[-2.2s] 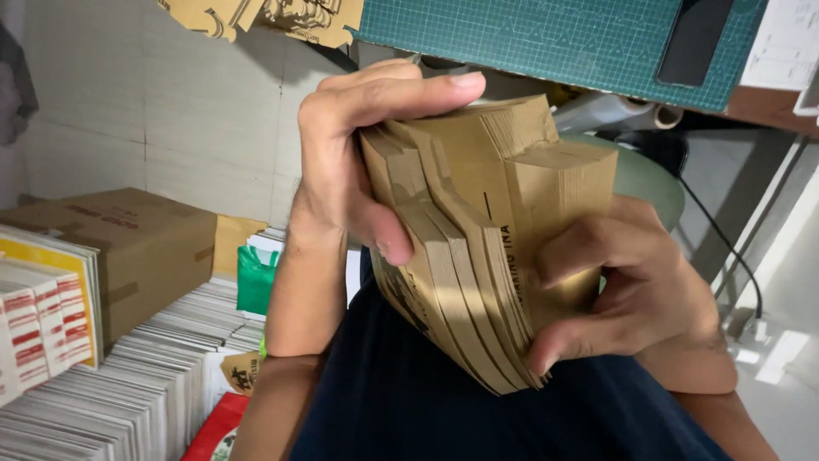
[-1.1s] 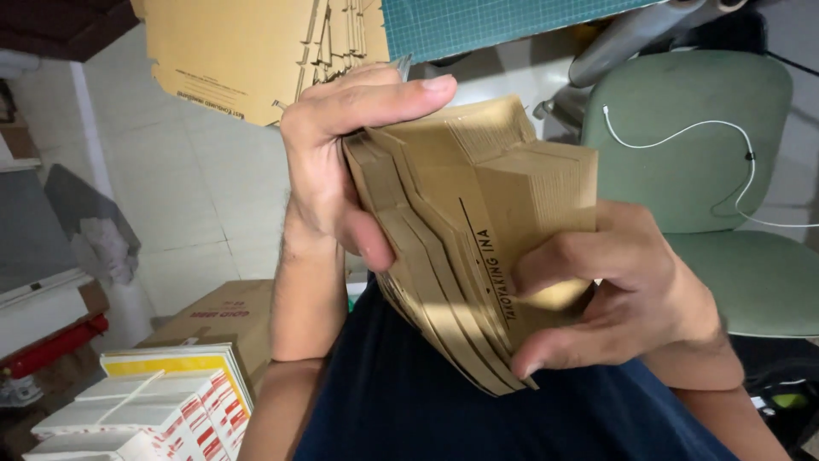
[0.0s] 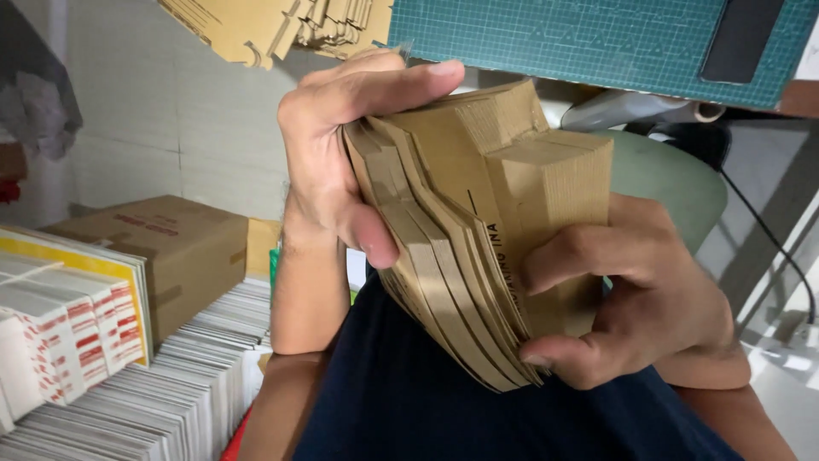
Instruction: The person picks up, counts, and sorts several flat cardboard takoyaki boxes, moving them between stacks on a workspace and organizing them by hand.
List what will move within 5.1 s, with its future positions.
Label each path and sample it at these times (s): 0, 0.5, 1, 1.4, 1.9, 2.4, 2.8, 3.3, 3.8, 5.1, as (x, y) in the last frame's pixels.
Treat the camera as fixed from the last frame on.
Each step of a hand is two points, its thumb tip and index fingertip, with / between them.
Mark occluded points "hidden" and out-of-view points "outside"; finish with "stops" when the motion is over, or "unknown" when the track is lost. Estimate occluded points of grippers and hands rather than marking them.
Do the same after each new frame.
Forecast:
thick stack of flat cardboard takoyaki boxes: (471, 230) (568, 242) (554, 247) (412, 250) (179, 245) (15, 223) (57, 179) outside (238, 32) outside
bundle of flat cardboard takoyaki boxes: hidden hidden hidden hidden (249, 217) (294, 165) hidden outside outside outside
left hand: (371, 260)/(445, 76) (473, 275)/(537, 84) (464, 277)/(527, 84) (333, 264)/(360, 84) (98, 236)/(212, 163) outside/(57, 182) outside/(106, 159) outside/(170, 8) outside/(180, 11) (167, 101)/(187, 119)
right hand: (530, 360)/(543, 297) (640, 367)/(640, 308) (644, 335)/(598, 299) (507, 293)/(487, 272) (329, 261)/(332, 234) (408, 210)/(443, 155) unknown

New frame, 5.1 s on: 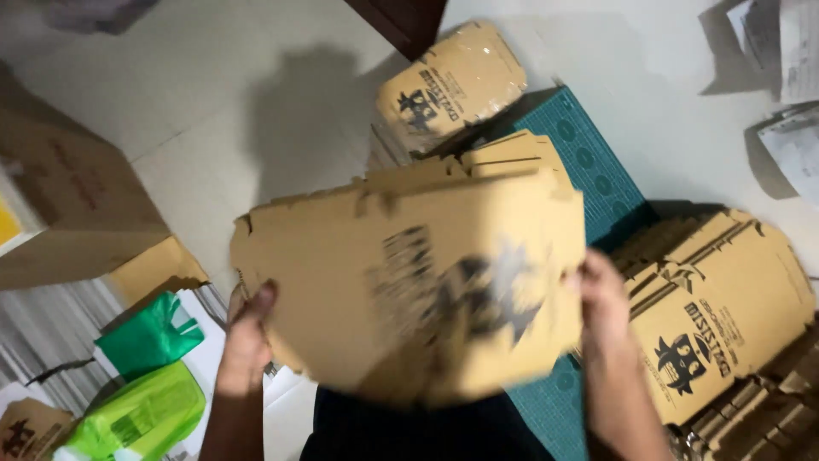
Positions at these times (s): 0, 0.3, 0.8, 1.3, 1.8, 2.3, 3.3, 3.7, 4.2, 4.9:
thick stack of flat cardboard takoyaki boxes: (409, 288) (459, 240) (456, 229) (450, 224) (457, 230) (433, 253) (478, 208) (447, 231) (443, 240) (450, 245)
left hand: (285, 271)/(273, 261) (385, 236)/(357, 231) (378, 247)/(361, 245) (374, 254)/(355, 249) (391, 250)/(369, 241) (369, 237)/(339, 224) (380, 230)/(352, 185) (378, 217)/(347, 234) (368, 252)/(334, 252) (390, 266)/(372, 246)
right hand: (558, 285)/(556, 251) (577, 217)/(564, 194) (558, 199)/(578, 203) (544, 195)/(569, 201) (555, 203)/(576, 203) (524, 248)/(540, 247) (567, 233)/(592, 207) (523, 205)/(548, 200) (517, 211)/(545, 216) (555, 205)/(557, 222)

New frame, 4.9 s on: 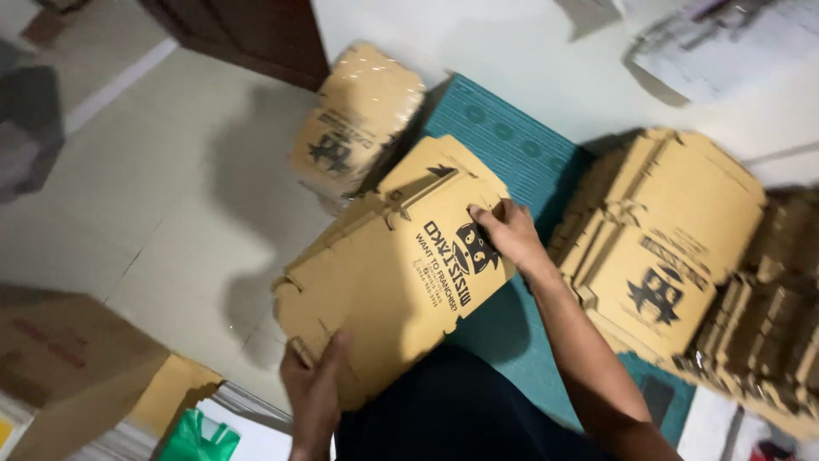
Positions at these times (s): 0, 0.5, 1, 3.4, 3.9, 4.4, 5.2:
thick stack of flat cardboard takoyaki boxes: (394, 284) (382, 262) (376, 258) hidden outside outside outside
left hand: (343, 333)/(323, 318) (302, 323)/(283, 292) (313, 331)/(270, 288) (702, 430)/(741, 420) outside outside outside
right hand: (474, 205)/(488, 214) (492, 234)/(512, 190) (489, 238)/(520, 174) unknown

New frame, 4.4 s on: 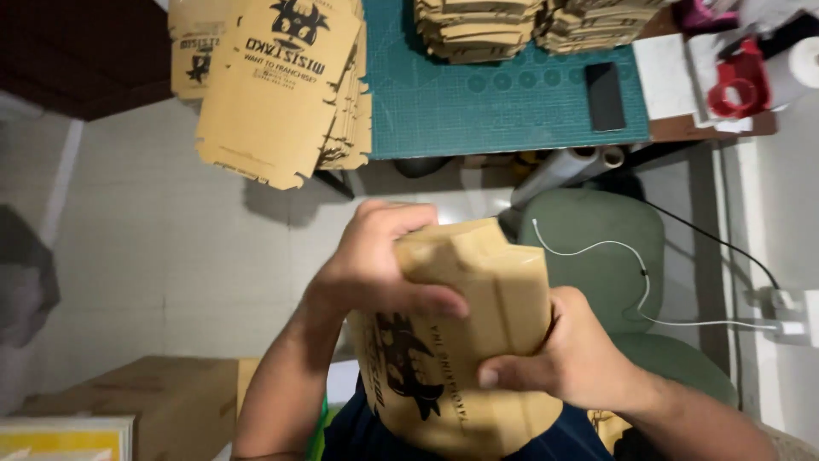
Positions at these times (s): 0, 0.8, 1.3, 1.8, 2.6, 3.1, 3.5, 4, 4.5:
thick stack of flat cardboard takoyaki boxes: (454, 333) (523, 239) (612, 160) (647, 137) (599, 90) (555, 105) (572, 105) (598, 121) (635, 110)
left hand: (462, 311)/(422, 265) (471, 240)/(411, 204) (582, 159)/(484, 158) (620, 143)/(586, 65) (534, 68)/(583, 12) (515, 41)/(598, 7) (530, 62)/(618, 18) (553, 83)/(618, 14) (594, 97)/(618, 6)
right hand: (480, 377)/(478, 331) (602, 215)/(517, 183) (687, 139)/(573, 136) (764, 160)/(627, 126) (683, 147)/(610, 94) (617, 169)/(609, 148) (619, 191)/(615, 168) (652, 190)/(649, 159) (740, 188)/(677, 142)

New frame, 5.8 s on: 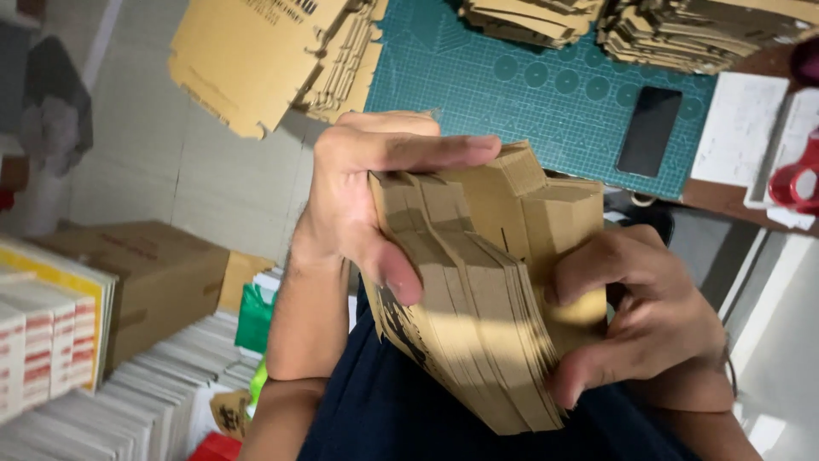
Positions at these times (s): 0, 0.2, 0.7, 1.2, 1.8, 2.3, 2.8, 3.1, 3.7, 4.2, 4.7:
thick stack of flat cardboard takoyaki boxes: (484, 288) (458, 276) (392, 260) (352, 260) (352, 251) (408, 241) (491, 254) (524, 250) (473, 217) (400, 195) (386, 147)
left hand: (402, 300)/(478, 150) (371, 284)/(466, 141) (308, 235)/(451, 132) (270, 222)/(432, 162) (286, 217)/(435, 141) (335, 226)/(459, 104) (421, 264)/(504, 110) (454, 258)/(547, 103) (398, 203)/(527, 74) (316, 144)/(471, 61) (317, 110)/(462, 11)
right hand: (570, 400)/(570, 304) (533, 392)/(542, 302) (406, 400)/(454, 323) (391, 344)/(440, 349) (335, 377)/(393, 327) (413, 379)/(457, 306) (547, 378)/(555, 305) (585, 295)/(555, 294) (487, 351)/(509, 287) (434, 283)/(481, 292) (374, 289)/(418, 230)

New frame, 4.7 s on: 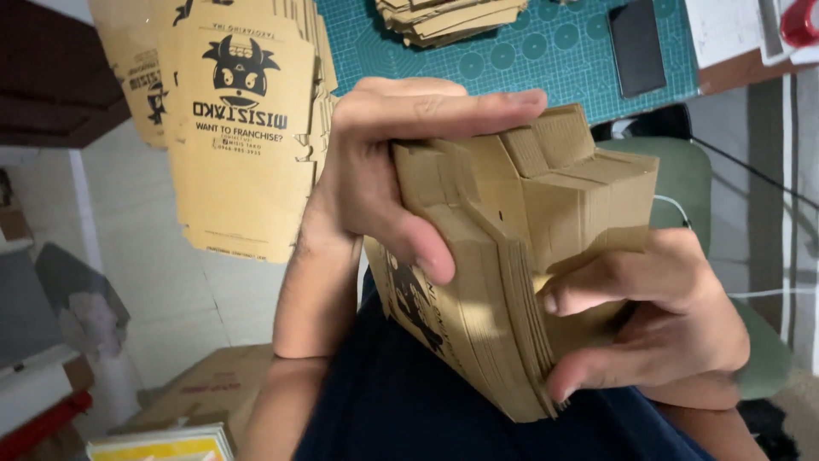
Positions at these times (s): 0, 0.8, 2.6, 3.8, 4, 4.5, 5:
thick stack of flat cardboard takoyaki boxes: (502, 262) (604, 221) (253, 198) (281, 165) (323, 192) (411, 224) (382, 214)
left hand: (445, 282)/(519, 109) (553, 264)/(558, 61) (193, 204)/(259, 182) (211, 162)/(280, 151) (263, 180)/(310, 169) (370, 146)/(349, 162) (335, 317)/(338, 281)
right hand: (557, 394)/(557, 310) (704, 307)/(681, 253) outside (462, 24)/outside (473, 10)/outside (468, 220)/(458, 216) (405, 137)/(357, 128)

